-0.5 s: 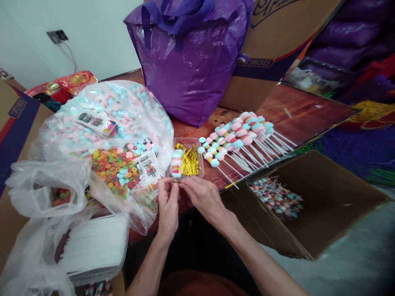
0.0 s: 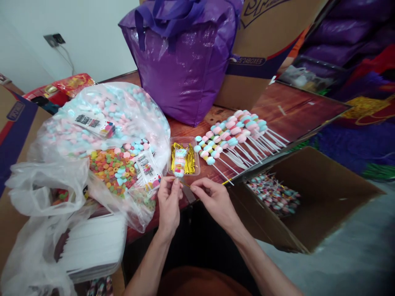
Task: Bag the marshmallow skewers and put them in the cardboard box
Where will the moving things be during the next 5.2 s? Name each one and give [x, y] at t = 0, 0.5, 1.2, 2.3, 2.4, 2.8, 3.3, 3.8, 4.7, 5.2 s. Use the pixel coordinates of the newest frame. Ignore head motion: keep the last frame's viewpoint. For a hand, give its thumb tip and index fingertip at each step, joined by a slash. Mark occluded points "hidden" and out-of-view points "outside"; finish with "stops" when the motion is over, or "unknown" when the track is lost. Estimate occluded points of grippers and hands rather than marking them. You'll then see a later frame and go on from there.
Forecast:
marshmallow skewer in clear wrapper: [180, 164] [194, 173] [195, 170] [197, 181] [195, 179] [284, 174] hidden hidden hidden hidden
gold twist tie: [185, 187] [192, 191] [199, 191] [212, 200] [210, 197] [273, 186] hidden hidden hidden hidden
pastel marshmallow skewer: [205, 155] [205, 155] [205, 155] [205, 155] [205, 155] [205, 155] [205, 155] [205, 155] [205, 155] [226, 183]
clear printed candy wrapper: hidden hidden hidden hidden hidden [148, 167] [177, 183] [192, 183] [186, 175] [185, 175]
left hand: [179, 180]/[177, 183] [193, 188]/[187, 192] [199, 187]/[193, 188] [210, 195]/[216, 205] [212, 192]/[220, 201] [160, 174]/[159, 169] [172, 177]/[170, 181] [191, 178]/[187, 180] [177, 170]/[175, 173] [177, 170]/[175, 174]
right hand: [192, 186]/[191, 191] [195, 188]/[196, 194] [205, 192]/[198, 191] [220, 203]/[211, 205] [220, 203]/[210, 209] [263, 194]/[250, 194] [182, 191]/[182, 187] [200, 184]/[203, 195] [219, 165]/[217, 168] [247, 201]/[243, 202]

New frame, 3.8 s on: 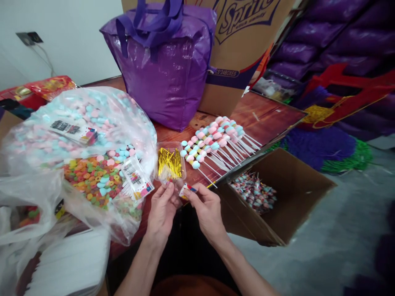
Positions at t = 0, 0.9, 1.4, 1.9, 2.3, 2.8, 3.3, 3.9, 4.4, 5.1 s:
pastel marshmallow skewer: [191, 160] [191, 160] [208, 186] [207, 195] [205, 196] [208, 191] [204, 195] [204, 199] [198, 201] [192, 197]
clear printed candy wrapper: [177, 188] [172, 180] [170, 180] [168, 183] [167, 184] [169, 184] [170, 183] [171, 187] [170, 188] [172, 185]
left hand: [176, 184]/[172, 186] [162, 176]/[161, 179] [162, 175]/[161, 180] [164, 178]/[163, 180] [163, 179]/[161, 178] [164, 179]/[162, 180] [164, 179]/[164, 182] [165, 180]/[162, 177] [168, 181]/[166, 179] [178, 184]/[178, 184]
right hand: [185, 189]/[188, 199] [203, 169]/[202, 171] [228, 202]/[225, 204] [230, 209]/[225, 210] [227, 210]/[223, 212] [227, 207]/[226, 210] [222, 210]/[220, 214] [223, 208]/[222, 212] [218, 209]/[215, 214] [214, 207]/[211, 213]

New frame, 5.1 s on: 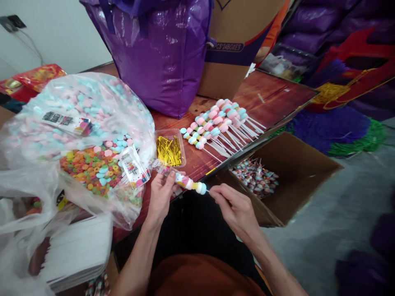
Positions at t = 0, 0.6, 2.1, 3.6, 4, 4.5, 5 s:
pastel marshmallow skewer: [190, 184] [188, 183] [179, 181] [178, 183] [178, 181] [177, 184] [180, 187]
left hand: [175, 172]/[176, 172] [175, 171]/[177, 170] [175, 172]/[179, 174] [180, 175]/[182, 176] [184, 178]/[188, 179] [166, 168]/[168, 166] [167, 168]/[173, 169]
right hand: [213, 193]/[209, 198] [209, 192]/[209, 203] [194, 192]/[195, 204] [191, 195]/[190, 205] [192, 194]/[190, 203] [191, 196]/[188, 200] [184, 186]/[179, 189]

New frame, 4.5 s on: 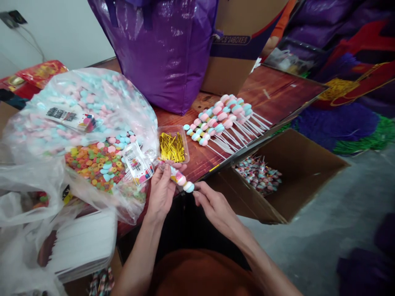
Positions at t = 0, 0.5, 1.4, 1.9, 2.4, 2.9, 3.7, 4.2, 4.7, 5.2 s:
pastel marshmallow skewer: [181, 179] [185, 182] [182, 183] [182, 184] [183, 182] [178, 177] [175, 178] [172, 171] [167, 166] [171, 158]
clear printed candy wrapper: [168, 169] [168, 167] [168, 172] [167, 172] [169, 170] [166, 168] [167, 168] [168, 167] [166, 164] [171, 158]
left hand: [170, 164]/[172, 162] [172, 164]/[177, 165] [168, 168]/[174, 168] [162, 168]/[169, 167] [170, 169]/[174, 169] [172, 166]/[177, 169] [168, 161]/[172, 163] [172, 163]/[177, 166] [173, 165]/[179, 167] [182, 172]/[190, 175]
right hand: [195, 192]/[192, 195] [189, 182]/[183, 185] [188, 190]/[182, 188] [188, 191]/[183, 189] [188, 186]/[186, 186] [192, 192]/[191, 192] [190, 192]/[188, 199] [186, 192]/[185, 198] stops

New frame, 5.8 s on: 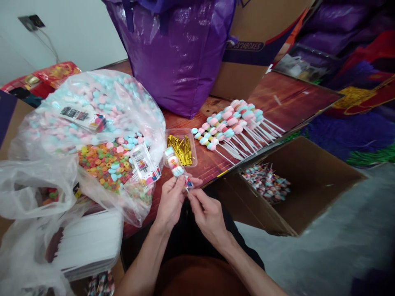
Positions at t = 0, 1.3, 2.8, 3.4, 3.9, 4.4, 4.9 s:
pastel marshmallow skewer: [174, 163] [156, 161] [201, 169] [196, 163] [203, 164] [210, 173] [288, 167]
clear printed candy wrapper: [174, 163] [156, 160] [202, 167] [196, 162] [203, 163] [210, 171] [289, 165]
gold twist tie: hidden hidden [194, 187] [195, 188] [200, 184] [218, 197] [278, 182]
left hand: [185, 173]/[190, 175] [159, 175]/[158, 181] [193, 181]/[191, 184] [196, 181]/[192, 182] [200, 178]/[204, 179] [217, 191]/[219, 194] [162, 170]/[160, 163]
right hand: [191, 195]/[187, 203] [181, 149]/[179, 147] [196, 185]/[196, 186] [200, 189]/[190, 184] [207, 186]/[201, 189] [227, 199]/[217, 205] [270, 187]/[264, 186]

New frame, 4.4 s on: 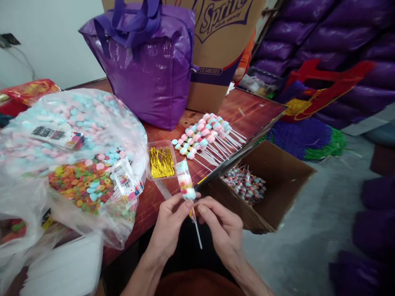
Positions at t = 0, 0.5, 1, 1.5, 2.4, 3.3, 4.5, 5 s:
pastel marshmallow skewer: [186, 183] [250, 170] hidden hidden hidden hidden hidden hidden
clear printed candy wrapper: [185, 181] [250, 169] hidden hidden hidden hidden hidden hidden
gold twist tie: [193, 206] [244, 184] hidden hidden hidden hidden hidden hidden
clear printed candy wrapper: [125, 178] [123, 173] [126, 178] [182, 192] [172, 173] [171, 140] [181, 159] [186, 176]
pastel marshmallow skewer: [183, 150] [183, 150] [183, 150] [183, 150] [183, 150] [183, 150] [197, 165] [200, 172]
left hand: [192, 199]/[195, 202] [143, 184]/[141, 177] [130, 183]/[130, 187] [170, 192]/[181, 200] [172, 169]/[168, 172] [175, 142]/[176, 140] [187, 155]/[188, 152] [193, 165]/[193, 159]
right hand: [200, 207]/[192, 213] [239, 190]/[235, 190] [183, 200]/[180, 196] [180, 188]/[179, 193] [187, 171]/[189, 183] [197, 160]/[194, 163] [216, 181]/[211, 184] [218, 186]/[213, 190]

